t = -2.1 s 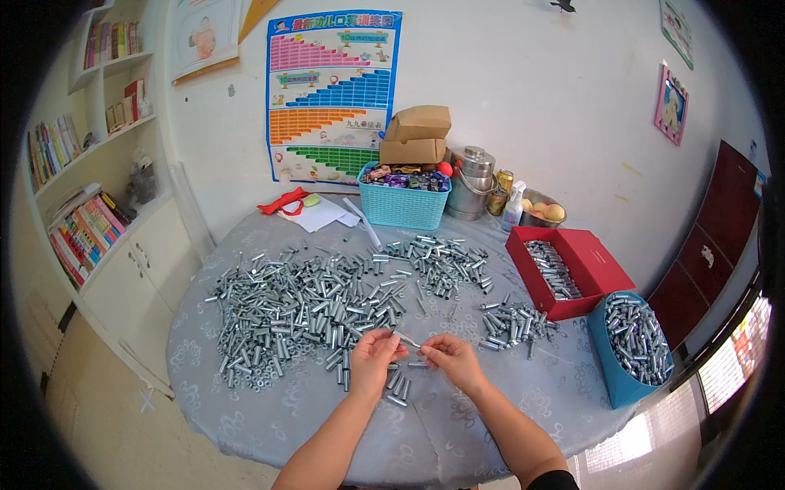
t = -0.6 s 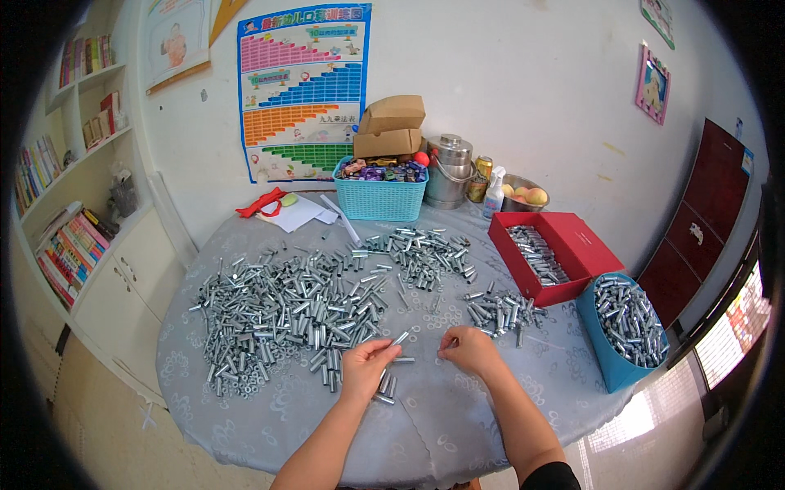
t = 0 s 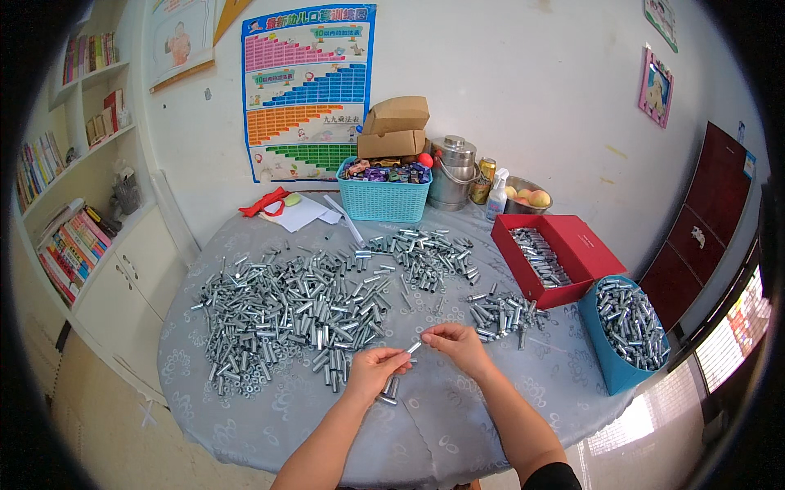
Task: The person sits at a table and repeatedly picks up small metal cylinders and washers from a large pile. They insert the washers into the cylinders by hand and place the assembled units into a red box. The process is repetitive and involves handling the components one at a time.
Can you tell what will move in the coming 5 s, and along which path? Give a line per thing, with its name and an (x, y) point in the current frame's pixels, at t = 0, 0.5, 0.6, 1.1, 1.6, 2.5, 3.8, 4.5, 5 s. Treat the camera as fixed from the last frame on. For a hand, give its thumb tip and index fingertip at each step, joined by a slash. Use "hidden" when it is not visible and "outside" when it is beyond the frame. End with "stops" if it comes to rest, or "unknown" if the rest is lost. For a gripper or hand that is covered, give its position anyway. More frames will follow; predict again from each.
silver metal sleeve: (413, 348) (404, 339) (405, 338) (405, 339) (408, 340) (398, 334) (410, 341) stops
left hand: (407, 356)/(408, 353) (397, 346)/(399, 346) (398, 346)/(400, 346) (397, 347)/(400, 345) (400, 349)/(403, 346) (392, 342)/(394, 340) (400, 348)/(404, 349) (408, 354)/(409, 351) (406, 354)/(407, 351)
right hand: (427, 337)/(424, 335) (448, 315)/(450, 309) (440, 315)/(442, 308) (436, 313)/(441, 310) (419, 326)/(418, 328) (417, 290)/(420, 287) (427, 338)/(421, 328) (430, 336)/(431, 342) (429, 339)/(427, 337)

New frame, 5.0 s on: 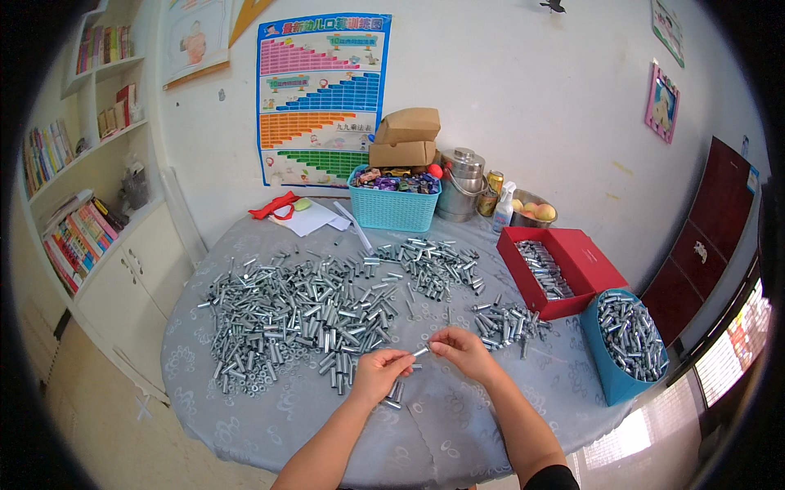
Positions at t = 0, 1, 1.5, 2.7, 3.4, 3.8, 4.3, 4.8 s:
silver metal sleeve: (415, 366) (415, 366) (415, 366) (411, 360) (400, 344) (404, 357) (404, 343) (413, 351)
threaded steel bolt: (448, 315) (448, 315) (448, 315) (447, 329) (410, 353) (412, 355) (412, 334) (421, 346)
left hand: (412, 359)/(413, 357) (406, 355)/(406, 353) (407, 355)/(401, 342) (408, 367)/(410, 354) (399, 350)/(396, 343) (411, 361)/(410, 351) (401, 352)/(400, 347) (408, 358)/(408, 356)
right hand: (435, 345)/(432, 344) (437, 333)/(427, 337) (454, 323)/(456, 326) (456, 332)/(454, 327) (417, 359)/(413, 344) (424, 342)/(409, 341) (450, 367)/(451, 358) (440, 346)/(442, 343)

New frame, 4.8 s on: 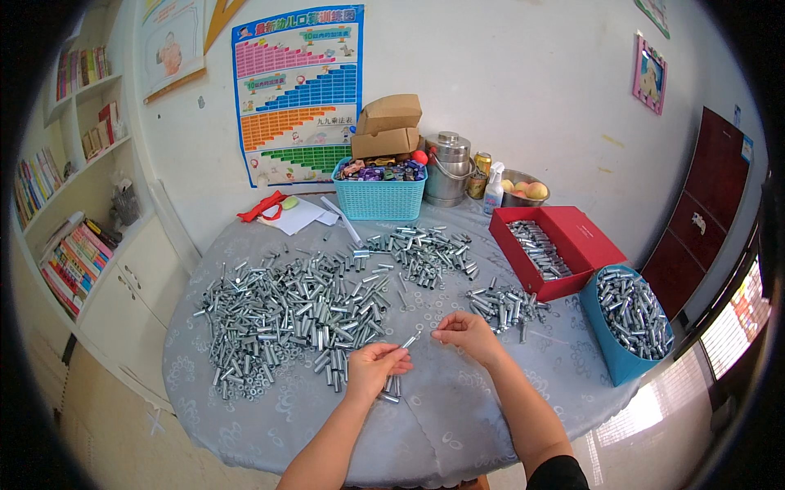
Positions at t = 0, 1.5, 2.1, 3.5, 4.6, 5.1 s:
right hand: (435, 336)/(437, 332) (450, 325)/(453, 322) (435, 331)/(433, 326) (448, 295)/(454, 289) (429, 334)/(426, 326) (440, 313)/(427, 334)

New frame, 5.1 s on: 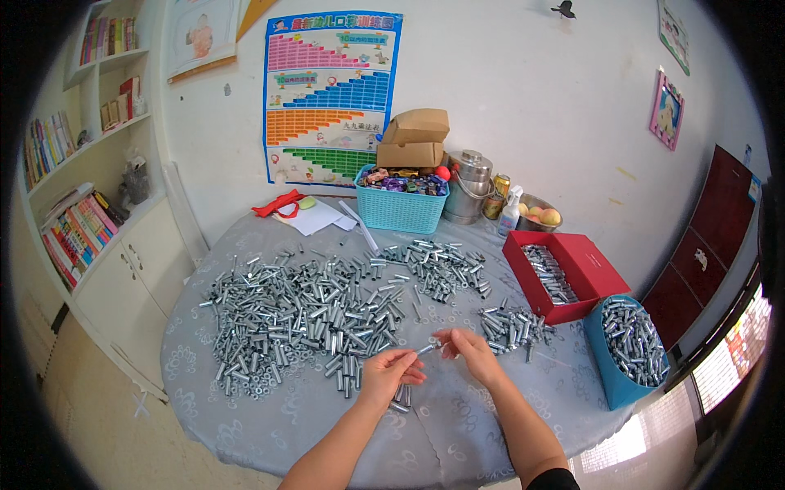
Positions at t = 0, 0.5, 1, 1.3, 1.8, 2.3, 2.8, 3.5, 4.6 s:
silver metal sleeve: (424, 350) (419, 349) (428, 353) (501, 320) hidden hidden hidden hidden hidden
silver metal sleeve: hidden hidden hidden hidden hidden hidden hidden (407, 300) (405, 350)
threaded steel bolt: hidden hidden hidden hidden (363, 347) (381, 339) (382, 338) (386, 338) (403, 351)
left hand: (412, 355)/(416, 353) (406, 354)/(409, 352) (421, 364)/(420, 352) (397, 348)/(395, 336) (369, 339)/(370, 330) (378, 344)/(381, 335) (381, 343)/(383, 335) (386, 341)/(388, 333) (407, 356)/(404, 351)
right hand: (457, 328)/(440, 347) (453, 331)/(439, 332) (442, 341)/(437, 351) (495, 318)/(502, 312) (497, 322)/(499, 313) (423, 317)/(430, 315) (389, 290)/(394, 283) (405, 302)/(406, 299) (416, 353)/(408, 338)

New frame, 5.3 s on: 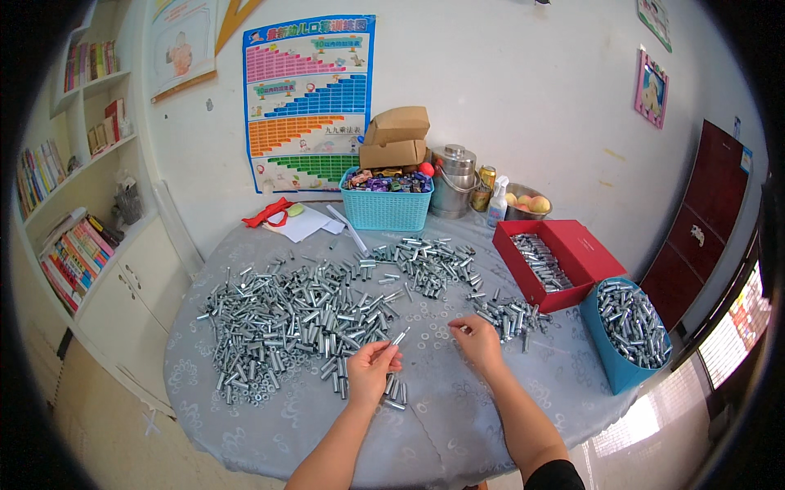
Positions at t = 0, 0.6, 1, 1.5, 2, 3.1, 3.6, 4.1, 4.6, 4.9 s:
silver metal sleeve: (399, 339) (404, 343) (407, 346) (412, 349) (407, 347) (411, 348) (409, 344) (408, 343) (417, 350) (430, 359)
threaded steel bolt: (406, 331) (412, 335) (416, 338) (421, 345) (414, 342) (418, 342) (416, 337) (415, 336) (425, 344) (438, 357)
small hex nut: hidden hidden hidden hidden hidden hidden hidden hidden (427, 341) (441, 355)
right hand: (454, 331)/(455, 325) (438, 348)/(443, 340) (438, 344)/(444, 338) (429, 337)/(427, 337) (429, 336)/(429, 334) (425, 338)/(422, 335) (445, 311)/(448, 307) (438, 305)/(444, 301) (431, 343)/(427, 340) (437, 342)/(437, 357)

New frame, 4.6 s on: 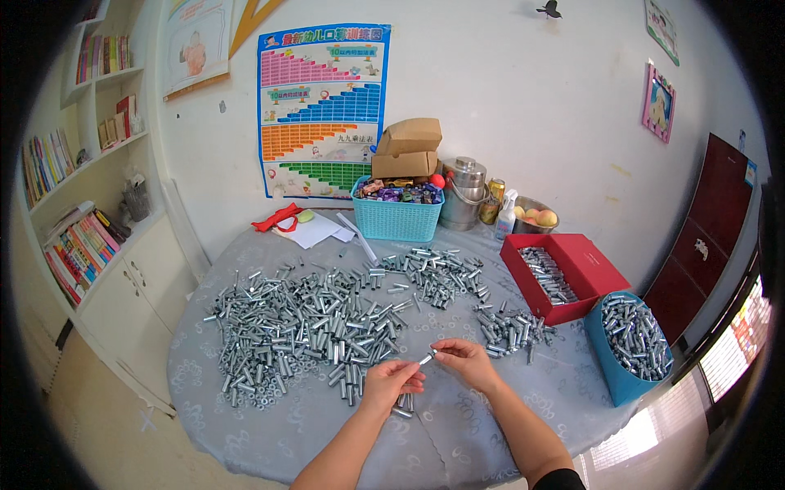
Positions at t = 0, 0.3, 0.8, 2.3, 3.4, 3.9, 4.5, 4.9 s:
silver metal sleeve: hidden hidden (409, 402) (409, 402) (427, 357) (426, 357) (411, 364) (405, 361)
threaded steel bolt: (433, 354) (445, 367) (430, 353) hidden hidden hidden hidden hidden
small hex nut: (434, 352) (447, 366) (431, 352) hidden hidden hidden hidden hidden
left hand: (416, 366)/(419, 367) (428, 375)/(428, 373) (412, 363)/(415, 362) (383, 372)/(387, 365) (399, 360)/(396, 359) (398, 358)/(397, 362) (410, 362)/(409, 363) (397, 354)/(402, 359)
right hand: (439, 354)/(434, 350) (444, 352)/(443, 367) (448, 346)/(432, 356) (420, 398)/(411, 388) (430, 367)/(432, 357) (431, 365)/(432, 354) (424, 370)/(424, 359) (431, 361)/(433, 351)

